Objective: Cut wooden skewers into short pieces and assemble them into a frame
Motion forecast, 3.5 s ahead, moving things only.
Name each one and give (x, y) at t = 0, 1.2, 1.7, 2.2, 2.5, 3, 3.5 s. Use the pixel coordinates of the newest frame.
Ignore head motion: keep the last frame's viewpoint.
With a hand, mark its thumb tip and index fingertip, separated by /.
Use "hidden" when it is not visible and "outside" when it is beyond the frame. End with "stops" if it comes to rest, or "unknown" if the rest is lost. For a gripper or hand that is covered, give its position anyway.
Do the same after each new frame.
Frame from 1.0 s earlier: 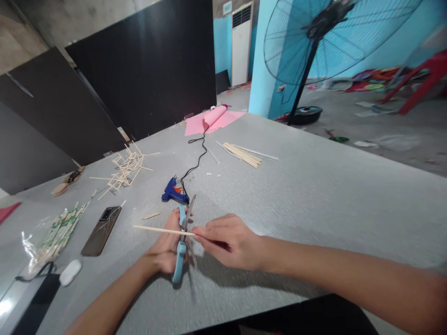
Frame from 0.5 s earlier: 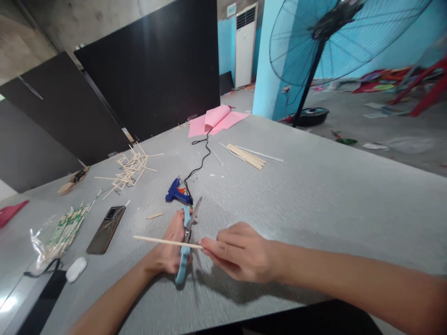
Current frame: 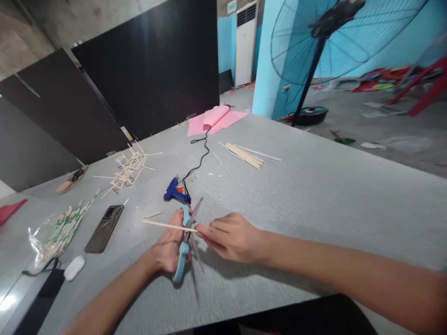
wooden skewer: (172, 227) (168, 247) (167, 244) (163, 244) (164, 239) (165, 243) (168, 238)
right hand: (205, 244)/(196, 238) (207, 252)/(197, 245) (206, 243)/(210, 264) (198, 252)/(207, 264) (193, 249)/(202, 265) (202, 248)/(214, 268) (207, 251)/(196, 245)

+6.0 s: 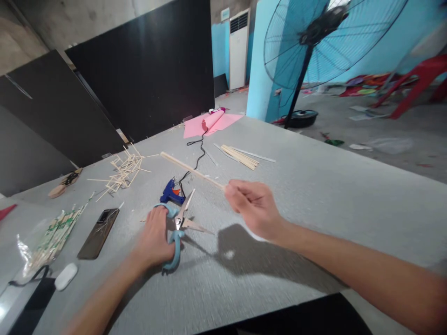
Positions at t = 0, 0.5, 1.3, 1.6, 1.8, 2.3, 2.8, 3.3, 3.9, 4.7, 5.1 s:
blue-handled scissors: (177, 230) (173, 246) (182, 241) stops
wooden skewer: (192, 170) (164, 251) (194, 248) (197, 256) (197, 260) (198, 261) (196, 241) (199, 260) (199, 259) (187, 249) (163, 231)
short wooden skewer piece: hidden hidden hidden hidden hidden hidden hidden hidden hidden (194, 248) (206, 236)
left hand: (175, 237)/(173, 216) (168, 268)/(164, 241) (186, 254)/(192, 253) (191, 265)/(198, 265) (190, 266)/(197, 269) (189, 265)/(199, 264) (191, 249)/(195, 247) (193, 265)/(193, 274) (192, 263)/(196, 270) (186, 257)/(194, 255) (156, 232)/(147, 256)
right hand: (227, 188)/(246, 210) (200, 244)/(236, 248) (203, 248)/(200, 254) (205, 259)/(210, 273) (206, 261)/(215, 277) (206, 264)/(218, 279) (204, 243)/(208, 252) (206, 267)/(222, 281) (203, 262)/(215, 279) (193, 257)/(207, 265) (196, 230)/(224, 237)

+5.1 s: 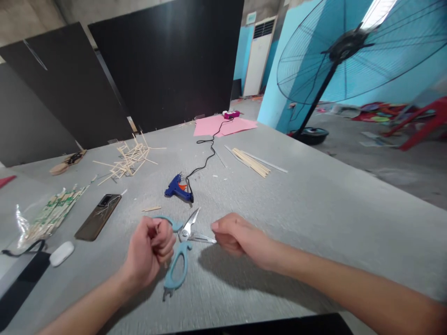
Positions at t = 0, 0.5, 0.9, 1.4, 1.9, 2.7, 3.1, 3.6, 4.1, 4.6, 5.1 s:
wooden skewer: (169, 222) (147, 205) (133, 197) hidden hidden hidden hidden (181, 184) (213, 202) stops
short wooden skewer piece: (214, 233) (222, 224) (226, 219) (204, 217) (204, 217) (204, 217) (204, 217) (213, 199) (223, 182) (217, 198) (217, 198)
left hand: (163, 221)/(151, 244) (149, 191)/(155, 188) (131, 184)/(136, 184) (125, 170)/(132, 180) (137, 147)/(136, 155) (140, 148)/(139, 156) (135, 137)/(137, 146) (187, 160)/(182, 172) (215, 186)/(207, 195) (216, 187)/(206, 197) (219, 193)/(212, 201)
right hand: (205, 225)/(233, 237) (214, 198)/(211, 198) (217, 199)/(212, 193) (224, 208)/(225, 212) (230, 213)/(225, 216) (228, 211)/(219, 215) (214, 213)/(203, 211) (210, 213)/(213, 211) (221, 183)/(226, 193) (214, 196)/(217, 199) (217, 200)/(218, 202)

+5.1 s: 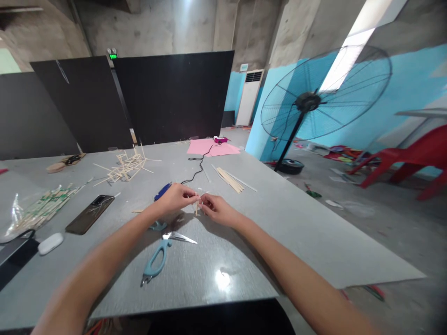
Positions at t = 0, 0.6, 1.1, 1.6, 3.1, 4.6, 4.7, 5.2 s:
wooden skewer: (196, 207) (192, 206) (193, 197) (153, 166) (138, 175) (208, 222) (206, 220) (211, 229)
short wooden skewer piece: (200, 205) (204, 205) (207, 193) (207, 201) (205, 201) (214, 204) (212, 203) hidden
left hand: (200, 198)/(195, 206) (200, 202)/(199, 207) (194, 207)/(194, 207) (161, 174)/(162, 174) (139, 173)/(140, 168) (207, 224)/(205, 223) (205, 223)/(203, 221) (204, 230)/(200, 232)
right hand: (199, 205)/(200, 208) (199, 205)/(198, 212) (205, 196)/(199, 189) (210, 205)/(205, 206) (211, 204)/(204, 204) (221, 209)/(215, 199) (218, 206)/(216, 197) (206, 214)/(205, 212)

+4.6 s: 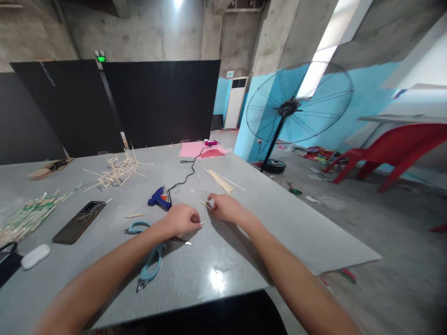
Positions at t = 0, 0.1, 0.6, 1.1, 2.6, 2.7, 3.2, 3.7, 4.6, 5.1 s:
short wooden skewer piece: (207, 206) (205, 205) hidden hidden (214, 224) (215, 223) (214, 223) (210, 217) stops
left hand: (200, 226)/(199, 225) (199, 225)/(197, 222) (198, 232)/(194, 234) (190, 229)/(188, 230) (196, 225)/(194, 225) stops
right hand: (214, 210)/(208, 200) (211, 208)/(209, 199) (199, 216)/(198, 214) (201, 217)/(201, 216) (213, 220)/(211, 220) (215, 220)/(212, 220) (216, 220)/(212, 221) (217, 218)/(211, 217) (217, 219)/(210, 218) (217, 219)/(215, 220)

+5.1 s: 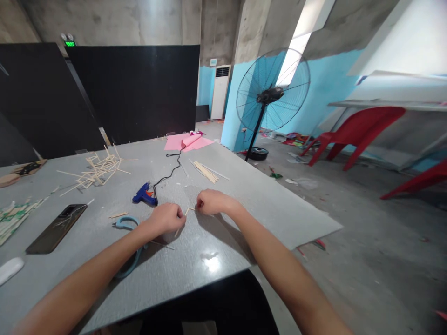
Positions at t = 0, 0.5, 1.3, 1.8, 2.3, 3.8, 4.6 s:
left hand: (185, 218)/(180, 221) (181, 218)/(178, 221) (182, 218)/(177, 223) (183, 219)/(178, 223) (183, 219)/(179, 222) (184, 210)/(178, 215) (165, 177)/(157, 192)
right hand: (202, 211)/(201, 211) (202, 208)/(197, 206) (198, 212)/(198, 213) (200, 212)/(198, 213) (200, 211)/(197, 212) (195, 201)/(198, 203) (202, 180)/(202, 183)

